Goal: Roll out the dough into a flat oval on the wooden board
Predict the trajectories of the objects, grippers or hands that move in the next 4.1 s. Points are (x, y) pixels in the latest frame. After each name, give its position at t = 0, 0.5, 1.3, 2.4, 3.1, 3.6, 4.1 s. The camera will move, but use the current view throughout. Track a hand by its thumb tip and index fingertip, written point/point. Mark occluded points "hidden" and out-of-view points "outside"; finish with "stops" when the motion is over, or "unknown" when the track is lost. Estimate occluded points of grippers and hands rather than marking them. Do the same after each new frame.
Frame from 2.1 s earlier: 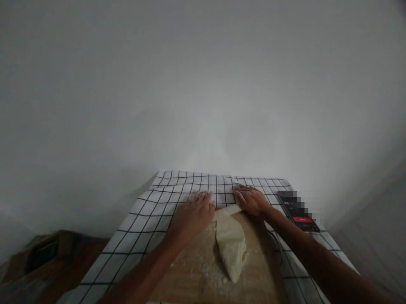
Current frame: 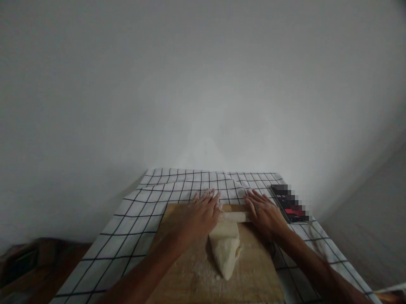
wooden rolling pin: (231, 217) (230, 232) (235, 235) (234, 246) (232, 243) (232, 217) (233, 237)
left hand: (217, 207)/(220, 196) (218, 221)/(223, 204) (216, 214)/(225, 199) (216, 224)/(228, 208) (215, 228)/(225, 210) (220, 200)/(222, 195) (223, 239)/(225, 217)
right hand: (247, 203)/(242, 197) (259, 239)/(247, 224) (263, 239)/(252, 229) (256, 273)/(251, 242) (259, 259)/(250, 238) (245, 197)/(241, 193) (254, 228)/(244, 215)

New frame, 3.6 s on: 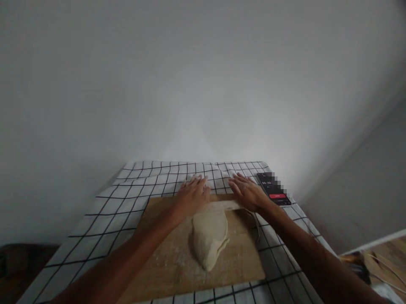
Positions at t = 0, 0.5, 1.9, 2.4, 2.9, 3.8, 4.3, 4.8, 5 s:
wooden rolling pin: (219, 206) (219, 226) (207, 205) (207, 229) (206, 237) (205, 233) (199, 224) (205, 234) (204, 232)
left hand: (206, 191)/(210, 185) (208, 229)/(211, 208) (193, 194)/(197, 188) (193, 241)/(199, 217) (184, 240)/(190, 220) (187, 230)/(191, 208) (180, 213)/(183, 196) (196, 260)/(192, 228) (194, 251)/(190, 222)
right hand: (232, 186)/(228, 183) (240, 216)/(231, 203) (223, 188)/(223, 190) (227, 216)/(223, 208) (230, 216)/(234, 218) (228, 216)/(223, 203) (216, 200)/(212, 193) (214, 205)/(205, 196) (214, 204)/(206, 197)

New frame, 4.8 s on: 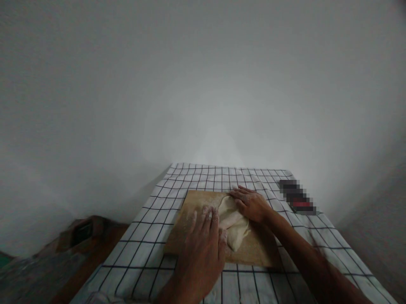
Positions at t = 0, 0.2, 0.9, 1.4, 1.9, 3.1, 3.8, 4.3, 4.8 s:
wooden rolling pin: (229, 220) (228, 219) (226, 211) (224, 209) (224, 201) (236, 208) (239, 217) (238, 208) (238, 226)
left hand: (222, 235)/(220, 212) (221, 229)/(218, 208) (210, 208)/(215, 200) (209, 200)/(212, 191) (210, 191)/(212, 190) (223, 199)/(224, 195) (229, 206)/(232, 192) (226, 198)/(228, 192) (230, 211)/(236, 200)
right hand: (237, 200)/(230, 193) (238, 199)/(231, 194) (236, 195)/(234, 191) (236, 189)/(235, 193) (236, 188)/(236, 190) (247, 188)/(244, 186) (255, 208)/(250, 200) (247, 196)/(242, 194) (255, 239)/(248, 223)

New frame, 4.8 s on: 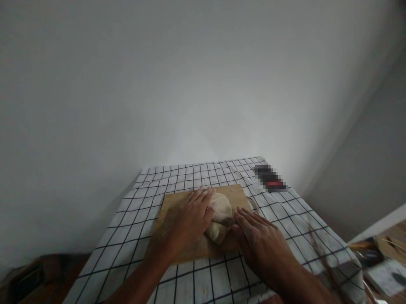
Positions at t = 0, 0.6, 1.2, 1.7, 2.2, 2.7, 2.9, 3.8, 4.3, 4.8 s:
wooden rolling pin: (221, 220) (213, 192) (220, 207) (215, 197) (217, 196) (214, 215) (217, 203) (215, 213) (215, 220) (211, 219)
left hand: (211, 207)/(216, 194) (203, 184)/(204, 181) (210, 203)/(213, 190) (204, 194)/(207, 187) (205, 191)/(204, 182) (201, 213)/(208, 196) (203, 200)/(208, 190) (203, 200)/(209, 190) (202, 203)/(206, 186) (206, 191)/(204, 180)
right hand: (238, 228)/(230, 214) (216, 169)/(222, 174) (234, 209)/(231, 196) (222, 181)/(221, 180) (227, 186)/(224, 186) (234, 231)/(228, 210) (229, 194)/(227, 189) (230, 216)/(234, 217) (238, 215)/(235, 218) (238, 215)/(236, 219)

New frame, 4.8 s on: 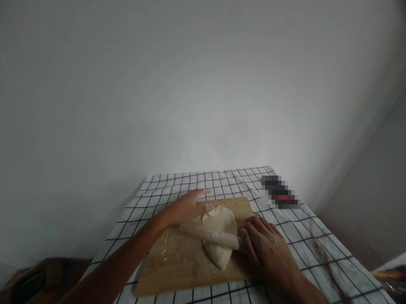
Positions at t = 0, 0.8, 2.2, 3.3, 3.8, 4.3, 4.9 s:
wooden rolling pin: (216, 237) (217, 236) (215, 205) (219, 220) (214, 199) (214, 207) (217, 213)
left hand: (210, 204)/(210, 191) (226, 190)/(229, 179) (201, 199)/(205, 197) (204, 230)/(205, 208) (200, 196)/(204, 191) (199, 202)/(204, 196) (203, 213)/(204, 199)
right hand: (246, 234)/(243, 239) (243, 233)/(241, 238) (230, 193)/(228, 192) (243, 230)/(233, 211) (225, 184)/(226, 188) (225, 190)/(230, 198) (233, 211)/(227, 203)

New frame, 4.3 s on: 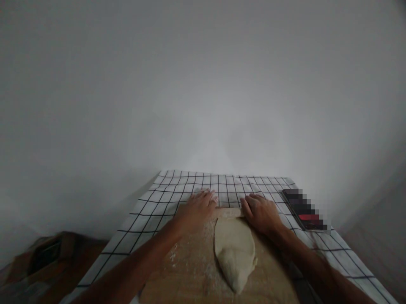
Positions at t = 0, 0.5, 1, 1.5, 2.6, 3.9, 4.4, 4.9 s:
wooden rolling pin: (227, 213) (232, 222) (225, 207) (228, 213) (236, 255) (244, 244) (242, 238) (240, 264)
left hand: (211, 205)/(217, 199) (217, 218)/(219, 203) (211, 195)/(215, 191) (213, 197)/(217, 194) (221, 237)/(227, 215) (229, 225)/(232, 205) (227, 219)/(232, 205) (223, 244)/(235, 220)
right hand: (242, 197)/(246, 206) (251, 222)/(244, 212) (239, 188)/(243, 198) unknown

